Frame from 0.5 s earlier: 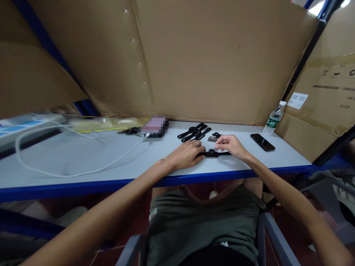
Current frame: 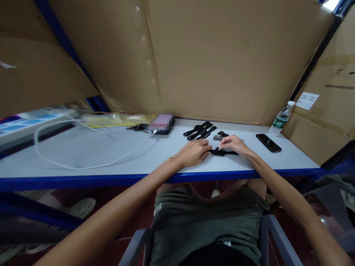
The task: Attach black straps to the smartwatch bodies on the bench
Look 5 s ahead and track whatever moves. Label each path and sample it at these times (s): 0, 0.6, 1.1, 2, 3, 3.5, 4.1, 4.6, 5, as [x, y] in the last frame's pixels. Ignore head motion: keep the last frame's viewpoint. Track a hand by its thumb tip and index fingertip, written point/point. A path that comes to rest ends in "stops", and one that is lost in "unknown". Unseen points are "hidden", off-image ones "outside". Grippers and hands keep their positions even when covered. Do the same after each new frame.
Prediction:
right hand: [218, 147]/[220, 147] [217, 147]/[218, 148] [217, 146]/[219, 148] [219, 145]/[222, 149] [218, 145]/[219, 147] [216, 142]/[216, 142] [216, 143]/[218, 146] [212, 139]/[214, 147] [212, 140]/[213, 147]

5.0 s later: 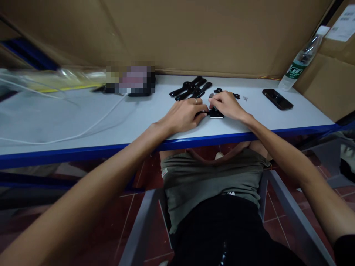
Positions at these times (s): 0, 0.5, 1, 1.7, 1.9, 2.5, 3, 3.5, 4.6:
right hand: [208, 99]/[210, 108] [213, 104]/[216, 111] [213, 101]/[217, 110] [224, 101]/[223, 109] [224, 104]/[220, 110] [245, 86]/[242, 70] unknown

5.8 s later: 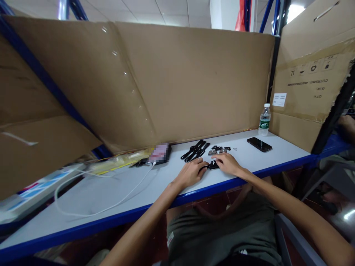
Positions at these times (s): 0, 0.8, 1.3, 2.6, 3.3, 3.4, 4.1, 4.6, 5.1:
right hand: [217, 160]/[210, 159] [221, 160]/[212, 162] [220, 160]/[213, 162] [220, 160]/[210, 160] [222, 160]/[219, 164] [221, 160]/[219, 164] [215, 161]/[212, 161] stops

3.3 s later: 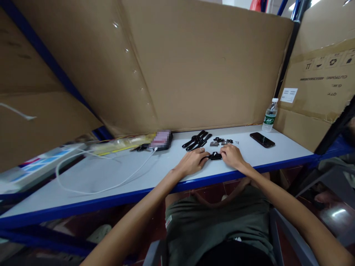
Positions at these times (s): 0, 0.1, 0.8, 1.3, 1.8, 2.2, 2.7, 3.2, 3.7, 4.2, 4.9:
black smartwatch with straps: [215, 156] [215, 156] [214, 155] [215, 156] [214, 156] [214, 157] [213, 156] [214, 153] [216, 144] [240, 132] [239, 134]
left hand: [207, 158]/[210, 156] [206, 158]/[210, 156] [207, 158]/[210, 156] [207, 157]/[210, 156] [206, 157]/[210, 157] [206, 158]/[210, 157] [206, 158]/[210, 157] [205, 156]/[209, 156] [202, 150]/[206, 145] [197, 151]/[197, 145] [196, 152]/[195, 148]
right hand: [223, 152]/[220, 156] [223, 152]/[220, 156] [217, 153]/[214, 153] [219, 154]/[212, 152] [218, 152]/[211, 153] [217, 153]/[213, 153] [213, 154]/[215, 153] [222, 153]/[219, 152] [225, 150]/[224, 150] [245, 136]/[245, 136] [243, 138]/[244, 137]

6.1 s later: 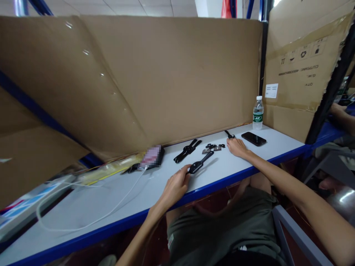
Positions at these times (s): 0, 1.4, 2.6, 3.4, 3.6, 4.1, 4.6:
black smartwatch with straps: [196, 167] [207, 169] stops
square silver metal plate: [217, 149] [217, 149] [217, 149] [218, 147] [216, 147] [204, 164] [205, 167]
left hand: [187, 174]/[191, 166] [196, 175]/[202, 169] [197, 175]/[202, 169] [196, 175]/[202, 169] [195, 176]/[200, 170] [193, 177]/[198, 172] [193, 176]/[198, 172]
right hand: [228, 144]/[228, 144] [229, 141]/[228, 142] [228, 145]/[226, 146] [220, 150]/[219, 148] [216, 147]/[215, 147] [204, 162]/[203, 162] [206, 164]/[204, 164]

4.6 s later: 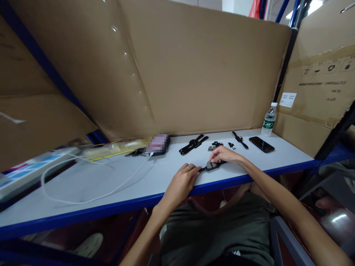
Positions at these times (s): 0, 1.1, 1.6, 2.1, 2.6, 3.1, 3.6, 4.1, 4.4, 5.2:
right hand: [212, 162]/[210, 162] [225, 146]/[222, 147] [233, 149]/[233, 148] [218, 155]/[218, 157] [234, 149]/[232, 150] [215, 148]/[213, 146] [213, 150]/[213, 146] [216, 151]/[215, 147] [219, 147]/[218, 145] [217, 152]/[216, 149]

